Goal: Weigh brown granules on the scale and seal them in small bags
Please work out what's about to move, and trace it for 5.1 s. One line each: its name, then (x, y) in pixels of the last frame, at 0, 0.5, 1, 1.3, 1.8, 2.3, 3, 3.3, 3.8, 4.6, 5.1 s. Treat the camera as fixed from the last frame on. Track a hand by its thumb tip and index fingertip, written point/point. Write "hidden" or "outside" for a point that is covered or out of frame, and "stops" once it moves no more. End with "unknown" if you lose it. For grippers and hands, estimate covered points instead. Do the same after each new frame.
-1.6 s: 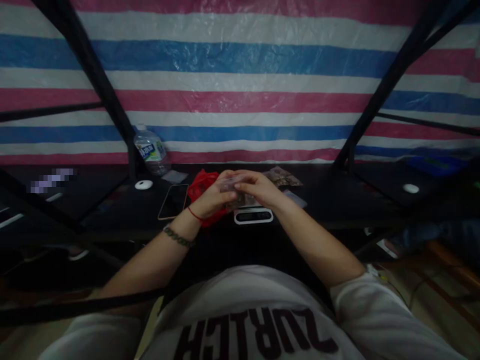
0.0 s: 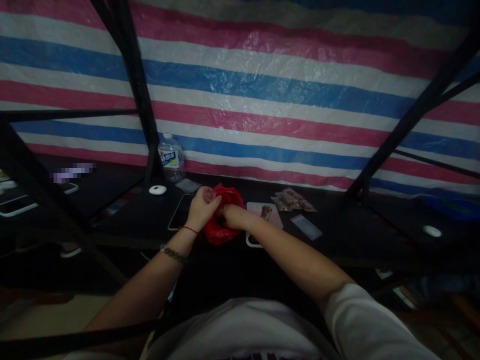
small clear zip bag of granules: (209, 195) (206, 197) (210, 195) (209, 195) (209, 195) (218, 199) (221, 199) (217, 197) (210, 194) stops
small clear plastic cup: (265, 213) (265, 213) (265, 213) (265, 213) (265, 213) (265, 213) (265, 213) (267, 216) (242, 207) (236, 209) (236, 210)
left hand: (219, 197)/(213, 192) (216, 196)/(211, 193) (219, 197)/(214, 193) (219, 197)/(215, 194) (219, 197)/(215, 194) (228, 203)/(223, 195) (231, 206)/(222, 191) (227, 202)/(219, 189) (220, 196)/(211, 189) stops
right hand: (224, 223)/(217, 221) (231, 213)/(225, 213) (270, 206)/(264, 205) (269, 209)/(262, 209) (270, 207)/(263, 208) (290, 198)/(280, 189) (285, 207)/(277, 200) (270, 217)/(269, 202) (238, 212)/(236, 202) (232, 215)/(231, 204) (232, 216)/(232, 200)

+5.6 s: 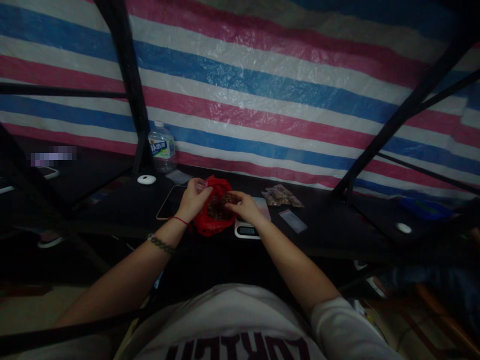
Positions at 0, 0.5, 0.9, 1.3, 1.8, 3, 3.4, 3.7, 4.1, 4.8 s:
small clear zip bag of granules: (200, 186) (206, 189) (228, 204) (230, 208) (216, 193) (207, 188) (208, 189) (208, 189) (210, 191) (207, 199)
small clear plastic cup: (229, 201) (256, 205) (256, 205) (256, 205) (257, 206) (271, 190) (275, 192) (276, 194) (273, 197) (275, 198)
left hand: (210, 188)/(203, 183) (215, 192)/(210, 185) (239, 212)/(233, 197) (236, 218)/(236, 199) (228, 200)/(219, 183) (219, 193)/(210, 184) (220, 194)/(212, 184) (220, 194)/(212, 185) (221, 196)/(213, 189) (214, 205)/(206, 200)
right hand: (227, 206)/(227, 194) (255, 207)/(259, 194) (249, 205)/(242, 201) (232, 216)/(231, 214) (258, 182)/(256, 180) (264, 194)/(266, 185) (268, 197)/(270, 187) (269, 199)/(270, 190) (266, 203)/(267, 194) (267, 203)/(268, 195)

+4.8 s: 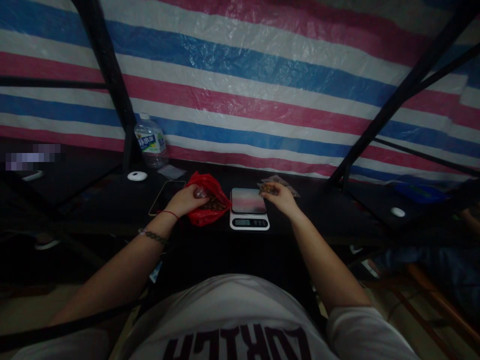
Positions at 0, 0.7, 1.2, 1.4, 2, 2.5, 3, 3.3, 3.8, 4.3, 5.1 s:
small clear zip bag of granules: (200, 193) (202, 193) (212, 197) (211, 196) (205, 187) (224, 212) (225, 213) (218, 201) (209, 192) stops
small clear plastic cup: (269, 189) (270, 190) (270, 189) (270, 189) (267, 192) (267, 191) (266, 192) (266, 192) (261, 191) (255, 188) (255, 192)
left hand: (208, 199)/(200, 194) (209, 198)/(201, 194) (221, 203)/(215, 198) (220, 202)/(214, 197) (215, 193)/(209, 186) (229, 222)/(231, 213) (233, 224)/(233, 216) (227, 209)/(226, 201) (220, 198)/(215, 191) (217, 196)/(214, 189) (217, 195)/(213, 189)
right hand: (262, 194)/(263, 186) (263, 195)/(264, 186) (263, 194)/(264, 187) (263, 195)/(264, 187) (261, 197)/(262, 188) (260, 197)/(261, 188) (260, 197)/(261, 189) (260, 197)/(261, 189) (255, 197)/(256, 188) (250, 193)/(251, 184) (250, 197)/(251, 189)

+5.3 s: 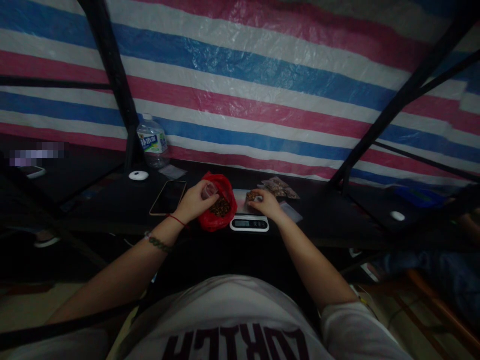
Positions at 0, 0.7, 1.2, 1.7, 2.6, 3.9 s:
small clear plastic cup: (253, 199) (250, 201) (250, 201) (251, 200) (239, 191) (245, 188)
left hand: (218, 196)/(215, 190) (216, 195)/(213, 185) (215, 194)/(212, 185) (222, 200)/(218, 188) (226, 202)/(219, 195) (217, 192)/(213, 184)
right hand: (251, 202)/(251, 191) (275, 189)/(270, 185) (269, 194)/(262, 190) (255, 203)/(254, 190) (234, 199)/(233, 185) (242, 194)/(239, 181)

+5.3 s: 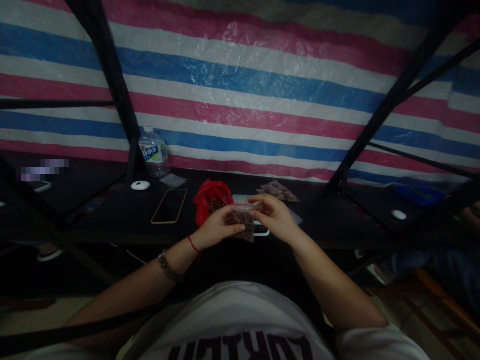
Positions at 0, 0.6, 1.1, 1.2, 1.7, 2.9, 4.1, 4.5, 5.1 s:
small clear zip bag of granules: (241, 221) (245, 221) (247, 218) (246, 218) (244, 219) (243, 227) (308, 210) stops
left hand: (246, 229)/(247, 211) (239, 212)/(237, 210) (237, 211)/(234, 213) (237, 212)/(235, 214) (238, 213)/(236, 214) (239, 217)/(239, 219) (213, 210)/(223, 211) (231, 222)/(229, 224) (231, 228)/(225, 227)
right hand: (251, 213)/(248, 204) (248, 211)/(250, 212) (252, 207)/(254, 210) (251, 206)/(253, 210) (248, 210)/(249, 211) (243, 218)/(246, 220) (311, 207)/(315, 209) (276, 196)/(272, 193) (258, 204)/(257, 195)

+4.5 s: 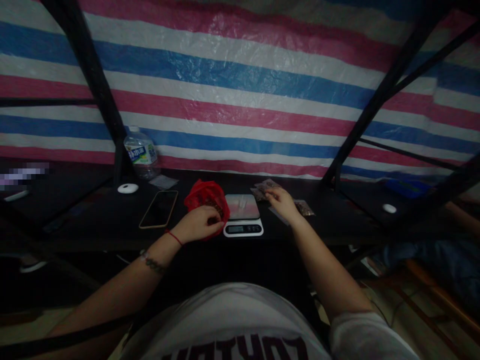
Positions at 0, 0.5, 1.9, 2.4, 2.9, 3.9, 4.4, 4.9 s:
left hand: (223, 223)/(221, 225) (223, 230)/(217, 228) (225, 235)/(221, 234) (225, 235)/(221, 234) (225, 235)/(221, 234) (212, 214)/(210, 217) (222, 204)/(220, 207) (215, 213)/(210, 209)
right hand: (268, 195)/(265, 192) (251, 204)/(249, 194) (258, 228)/(265, 232) (258, 228)/(265, 232) (258, 229)/(265, 232) (257, 228)/(265, 232) (262, 226)/(267, 232) (246, 203)/(247, 190)

